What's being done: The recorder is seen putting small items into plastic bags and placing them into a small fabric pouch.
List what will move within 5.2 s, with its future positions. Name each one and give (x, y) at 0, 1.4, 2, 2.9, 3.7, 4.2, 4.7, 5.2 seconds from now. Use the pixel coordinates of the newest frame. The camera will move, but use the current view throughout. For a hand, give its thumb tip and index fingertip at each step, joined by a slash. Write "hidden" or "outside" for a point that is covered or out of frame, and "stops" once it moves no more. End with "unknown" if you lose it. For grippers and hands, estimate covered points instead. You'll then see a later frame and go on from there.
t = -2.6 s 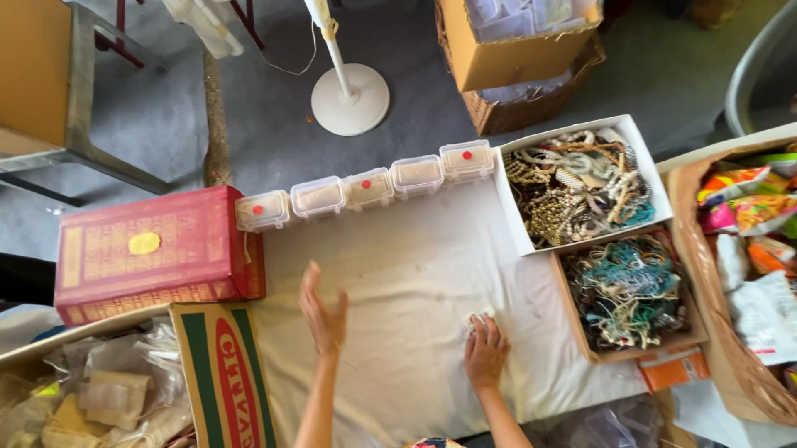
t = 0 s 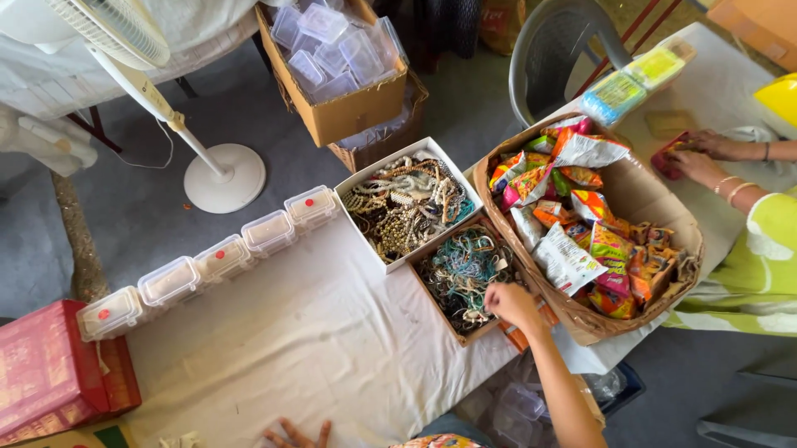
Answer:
tangle of teal bead necklaces: (471, 268) (471, 268) (462, 274) (475, 257) (469, 277) (461, 269) (458, 256) (462, 271)
left hand: (328, 418)/(275, 412) (329, 419)/(276, 414) (329, 419)/(277, 414) (331, 416)/(279, 412) (330, 418)/(278, 412) (334, 414)/(282, 407) (329, 414)/(277, 407) (241, 438)/(211, 430)
right hand: (485, 307)/(485, 305) (466, 255)/(466, 244) (469, 303)/(470, 296) (501, 243)/(502, 236) (490, 277)/(491, 274) (464, 264)/(468, 245) (480, 247)/(478, 238) (475, 276)/(471, 259)

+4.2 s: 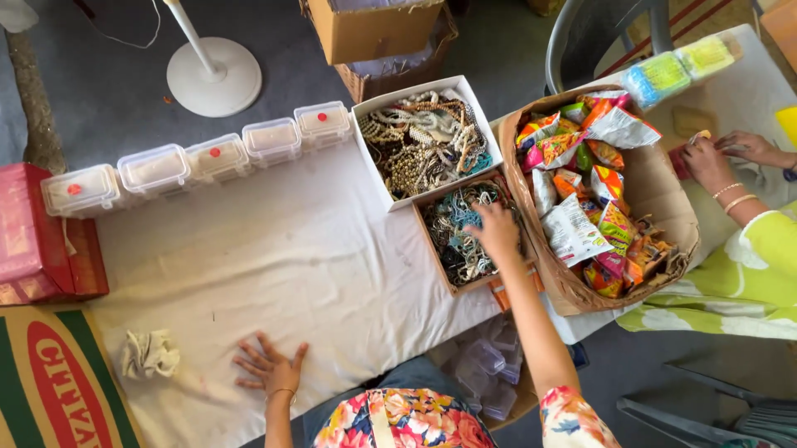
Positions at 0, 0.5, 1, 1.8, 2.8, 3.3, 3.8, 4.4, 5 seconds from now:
crumpled white cloth: (149, 355) (149, 355) (149, 355) (172, 344) (301, 323) stops
tangle of teal bead necklaces: (466, 220) (468, 206) (467, 222) (479, 218) (479, 210) (468, 197) (466, 211) (469, 218) (475, 218)
left hand: (308, 343)/(256, 330) (304, 342)/(251, 329) (211, 353)/(180, 341) (183, 339)/(165, 332) (286, 321)/(291, 315) stops
right hand: (465, 218)/(474, 199) (487, 202)/(488, 193) (473, 232)/(473, 214) (464, 250)/(471, 242) (475, 247)/(483, 214) (482, 203)/(486, 193) (480, 211)/(481, 196) (472, 232)/(479, 225) (430, 228)/(426, 204)

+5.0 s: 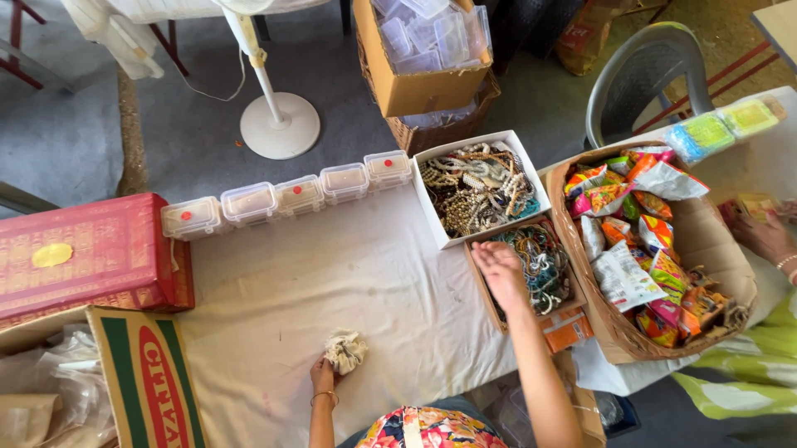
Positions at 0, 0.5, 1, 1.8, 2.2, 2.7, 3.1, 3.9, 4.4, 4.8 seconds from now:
crumpled white cloth: (345, 352) (345, 351) (342, 352) (341, 352) (340, 346) (387, 337) (408, 346) (314, 343) (321, 350) (321, 351)
tangle of teal bead necklaces: (539, 263) (539, 263) (512, 258) (518, 261) (509, 260) (527, 270) stops
orange-brown bead necklace: hidden hidden hidden hidden hidden hidden hidden hidden (536, 266) (561, 263)
left hand: (329, 351)/(335, 345) (330, 349)/(335, 343) (329, 353)/(334, 346) (324, 353)/(330, 346) (323, 344)/(330, 338) (389, 348)/(380, 330) (276, 378)/(274, 371) (317, 332)/(318, 337) (324, 334)/(324, 348) (323, 336)/(323, 346)
right hand: (482, 268)/(481, 245) (471, 255)/(483, 236) (522, 267)/(525, 248) (540, 259)/(545, 246) (506, 278)/(505, 267) (395, 333)/(386, 321) (410, 326)/(407, 333) (470, 299)/(468, 293) (513, 274)/(522, 274) (595, 250)/(597, 251)

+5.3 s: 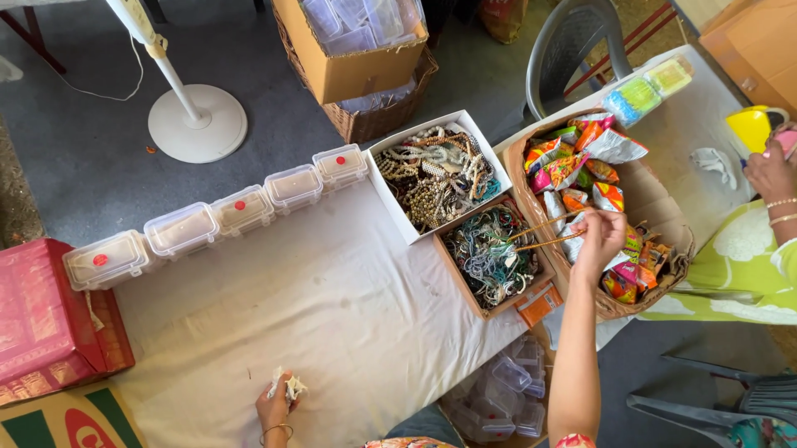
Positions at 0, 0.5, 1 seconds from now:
crumpled white cloth: (288, 386) (292, 381) (347, 367)
orange-brown bead necklace: (543, 234) (498, 228) hidden
left hand: (288, 370)/(289, 380) (291, 366)/(294, 374) (305, 410)/(258, 395)
right hand: (589, 211)/(593, 215) (482, 233)/(495, 217) (352, 348)/(341, 340)

